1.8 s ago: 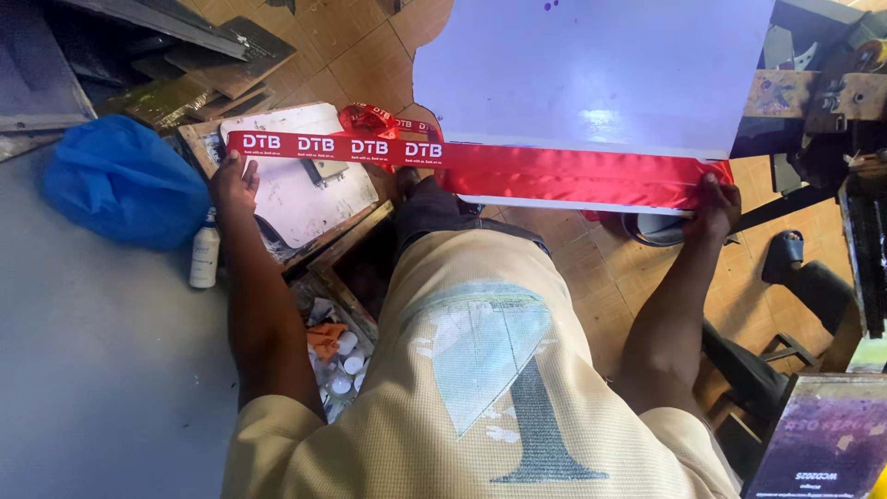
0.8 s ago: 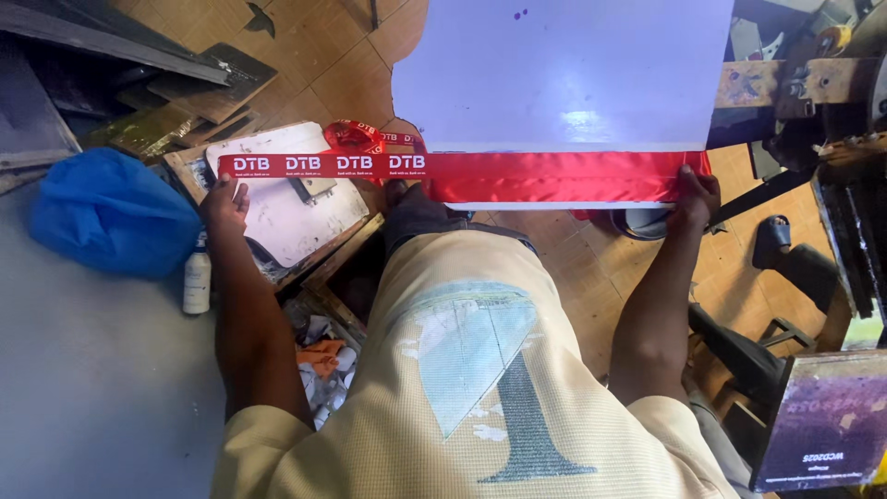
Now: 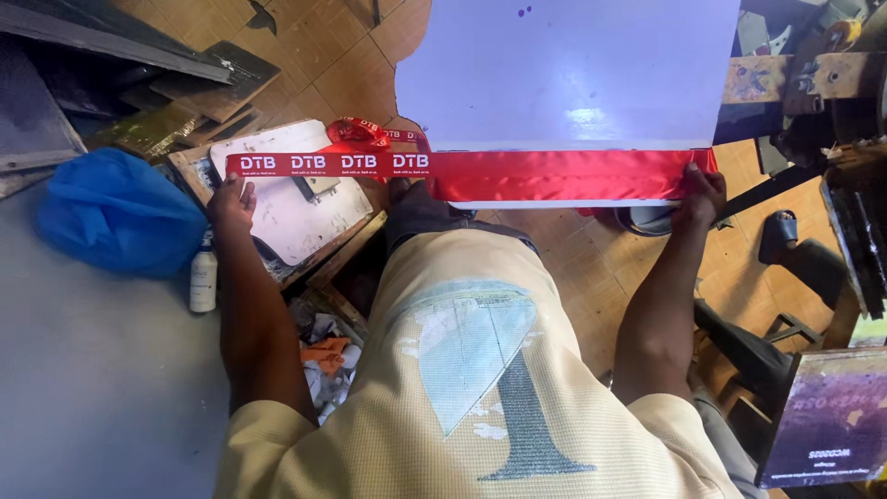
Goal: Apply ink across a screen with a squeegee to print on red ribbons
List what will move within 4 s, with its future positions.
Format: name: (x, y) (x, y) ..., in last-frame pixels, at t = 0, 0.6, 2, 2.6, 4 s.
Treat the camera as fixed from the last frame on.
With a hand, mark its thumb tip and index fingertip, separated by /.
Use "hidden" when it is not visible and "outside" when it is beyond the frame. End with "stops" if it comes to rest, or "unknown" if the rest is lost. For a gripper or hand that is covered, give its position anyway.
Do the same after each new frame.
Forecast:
red satin ribbon with DTB logos: (468, 164) (488, 169) (344, 134) stops
wooden-framed printing screen: hidden hidden hidden outside (594, 106)
yellow rotary press carousel: hidden (878, 69) outside outside outside
left hand: (235, 173)/(234, 175) (406, 162)/(393, 153) (503, 196)/(498, 178) (501, 189)/(496, 183) (395, 212)/(395, 225)
right hand: (691, 159)/(701, 173) (531, 184)/(534, 183) (821, 214)/(806, 193) (668, 187)/(657, 184) (776, 113)/(758, 134)

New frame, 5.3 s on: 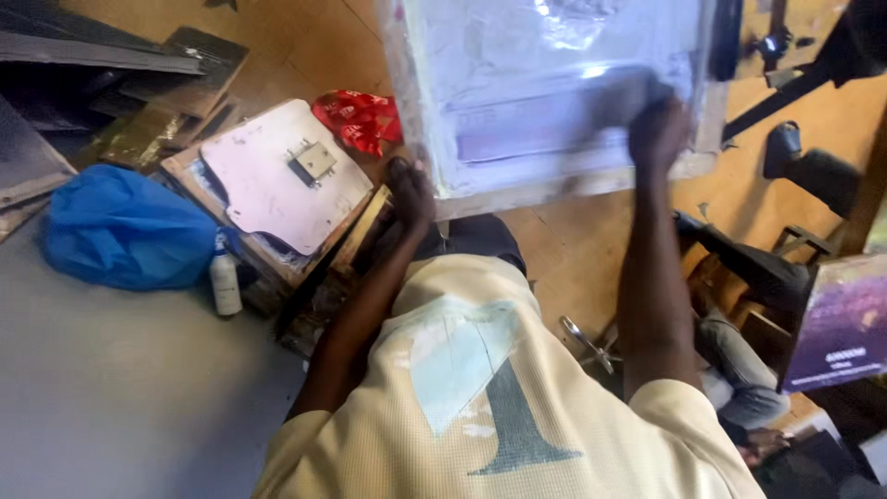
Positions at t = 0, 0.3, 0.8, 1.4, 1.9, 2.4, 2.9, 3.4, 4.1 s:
wooden-framed printing screen: (554, 69) (545, 84) (535, 87) (537, 83) (541, 79) (544, 76) (546, 82) (538, 78) (542, 90)
dark squeegee: (626, 97) (573, 105) (594, 112) (501, 146) (633, 105) (644, 102) (452, 137) (622, 67) (624, 89)
left hand: (413, 162)/(419, 171) (416, 168)/(423, 184) (413, 168)/(419, 174) (409, 166)/(415, 179) (407, 164)/(415, 179) (414, 170)/(413, 148) (425, 179)/(422, 190) (418, 173)/(422, 183) (409, 197)/(420, 220)
right hand: (640, 121)/(650, 101) (595, 119)/(590, 124) (602, 127)/(599, 125) (507, 170)/(522, 144) (627, 140)/(629, 137) (651, 114)/(654, 111) (448, 167)/(458, 148) (609, 92)/(623, 71) (604, 90)/(609, 78)

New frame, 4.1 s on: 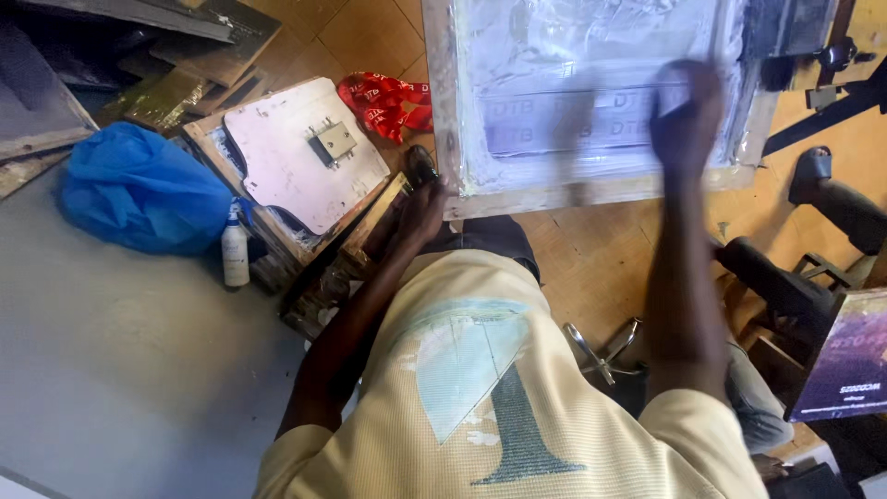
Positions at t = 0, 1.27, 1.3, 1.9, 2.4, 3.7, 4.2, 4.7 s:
red satin ribbon with DTB logos: hidden (506, 139) (506, 139) (506, 139) (604, 135) (606, 140) (544, 147) (536, 148)
wooden-framed printing screen: (596, 76) (743, 97) (736, 91) outside stops
left hand: (442, 177)/(450, 202) (477, 166)/(478, 176) (481, 167)/(481, 176) (478, 156)/(482, 166) (482, 159)/(480, 157) (389, 159)/(388, 146) (325, 171)/(318, 163) (313, 174)/(311, 174)
right hand: (660, 82)/(668, 70) (548, 273)/(568, 269) (544, 276)/(561, 266) (625, 160)/(626, 156) (788, 129)/(744, 126) (816, 144)/(822, 146) (752, 130)/(756, 126) (751, 133)/(760, 153)

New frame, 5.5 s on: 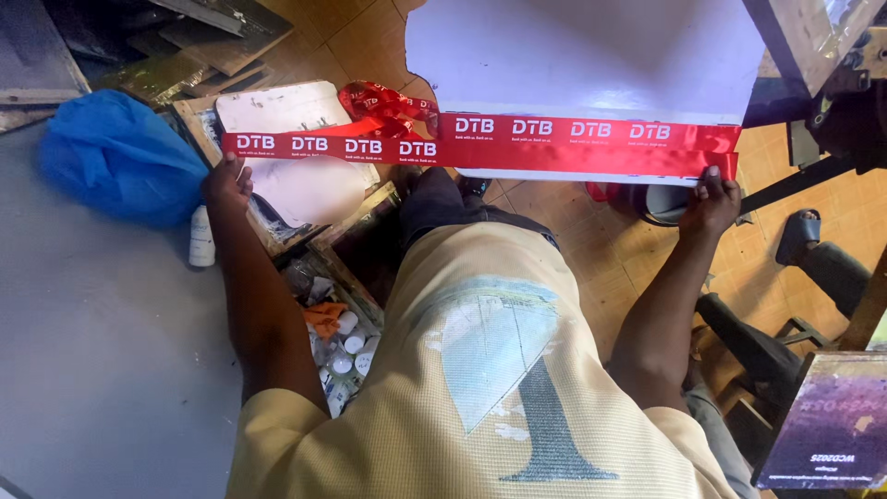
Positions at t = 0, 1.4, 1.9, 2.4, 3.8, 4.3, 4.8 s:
red satin ribbon with DTB logos: (482, 155) (482, 151) (486, 152) (529, 159) (561, 149) stops
left hand: (231, 150)/(237, 155) (231, 149)/(236, 150) (257, 157)/(248, 154) (494, 198)/(494, 164) (430, 115)/(437, 154) (430, 133)/(440, 138) (428, 130)/(432, 137)
right hand: (715, 166)/(725, 183) (711, 165)/(727, 183) (714, 171)/(733, 191) (542, 198)/(546, 178) (739, 128)/(719, 127) (752, 136)/(749, 130) (747, 150)/(761, 149)

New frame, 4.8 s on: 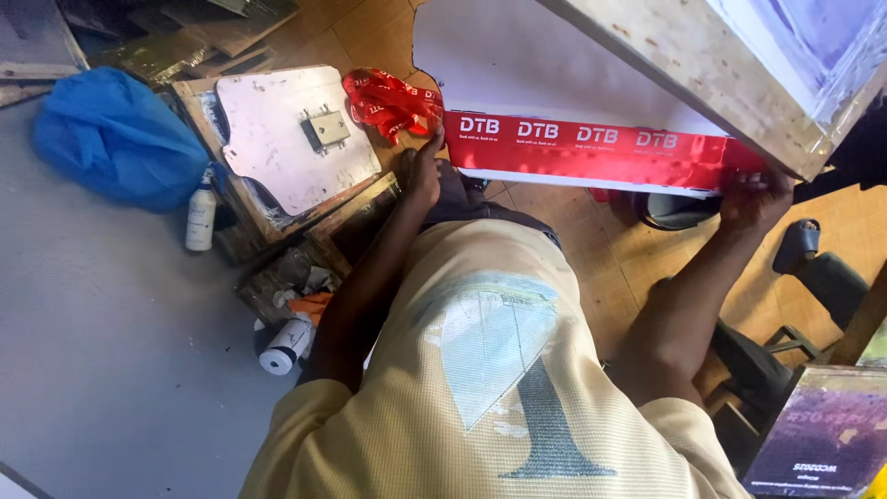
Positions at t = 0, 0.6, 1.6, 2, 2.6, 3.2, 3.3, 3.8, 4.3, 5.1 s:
red satin ribbon with DTB logos: (568, 134) (569, 140) (572, 143) (569, 141) (572, 142) (613, 146) (611, 163) (572, 154) (504, 139) (484, 136)
left hand: (440, 129)/(443, 135) (458, 136)/(457, 143) (452, 144)/(447, 154) (452, 145)/(446, 153) (456, 142)/(454, 149) (486, 171)/(480, 179) (462, 166)/(463, 166) (330, 138)/(332, 132) (272, 130)/(267, 131) (234, 126)/(232, 125)
right hand: (761, 166)/(775, 166) (826, 124)/(818, 129) (780, 149)/(781, 146) (778, 158)/(776, 180) (792, 157)/(783, 183) (854, 213)/(835, 198) (863, 216)/(852, 184) (825, 184)/(825, 169) (751, 159)/(760, 180) (733, 161)/(741, 175)

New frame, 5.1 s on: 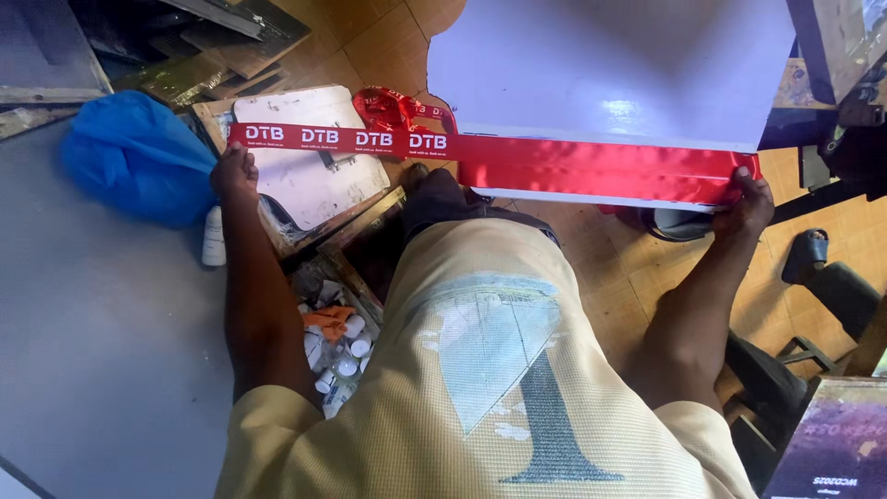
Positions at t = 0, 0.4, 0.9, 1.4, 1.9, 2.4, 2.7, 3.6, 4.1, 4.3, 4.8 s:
red satin ribbon with DTB logos: (488, 148) (486, 150) (491, 153) (493, 153) (508, 156) (561, 159) (592, 156) (403, 93) stops
wooden-framed printing screen: (845, 39) (845, 39) (845, 39) (845, 39) (845, 39) (845, 39) (845, 39) outside (663, 101) (635, 108) (605, 85)
dark squeegee: hidden hidden hidden hidden hidden hidden hidden (874, 63) (874, 63) (874, 63) (830, 63)
left hand: (242, 143)/(239, 143) (236, 139)/(237, 140) (244, 148)/(240, 145) (245, 148)/(243, 149) (270, 142)/(261, 147) (508, 193)/(515, 156) (486, 175)/(480, 142) (471, 156)/(479, 154) (414, 176)/(414, 187) (398, 203)/(407, 223) (404, 174)/(404, 193)
right hand: (737, 167)/(746, 181) (742, 170)/(748, 188) (738, 170)/(742, 183) (738, 173)/(737, 168) (736, 177)/(754, 193) (564, 181)/(567, 164) (696, 157)/(698, 155) (769, 162)/(724, 184) (684, 254)/(664, 219) (639, 264)/(628, 274) (862, 48)/outside

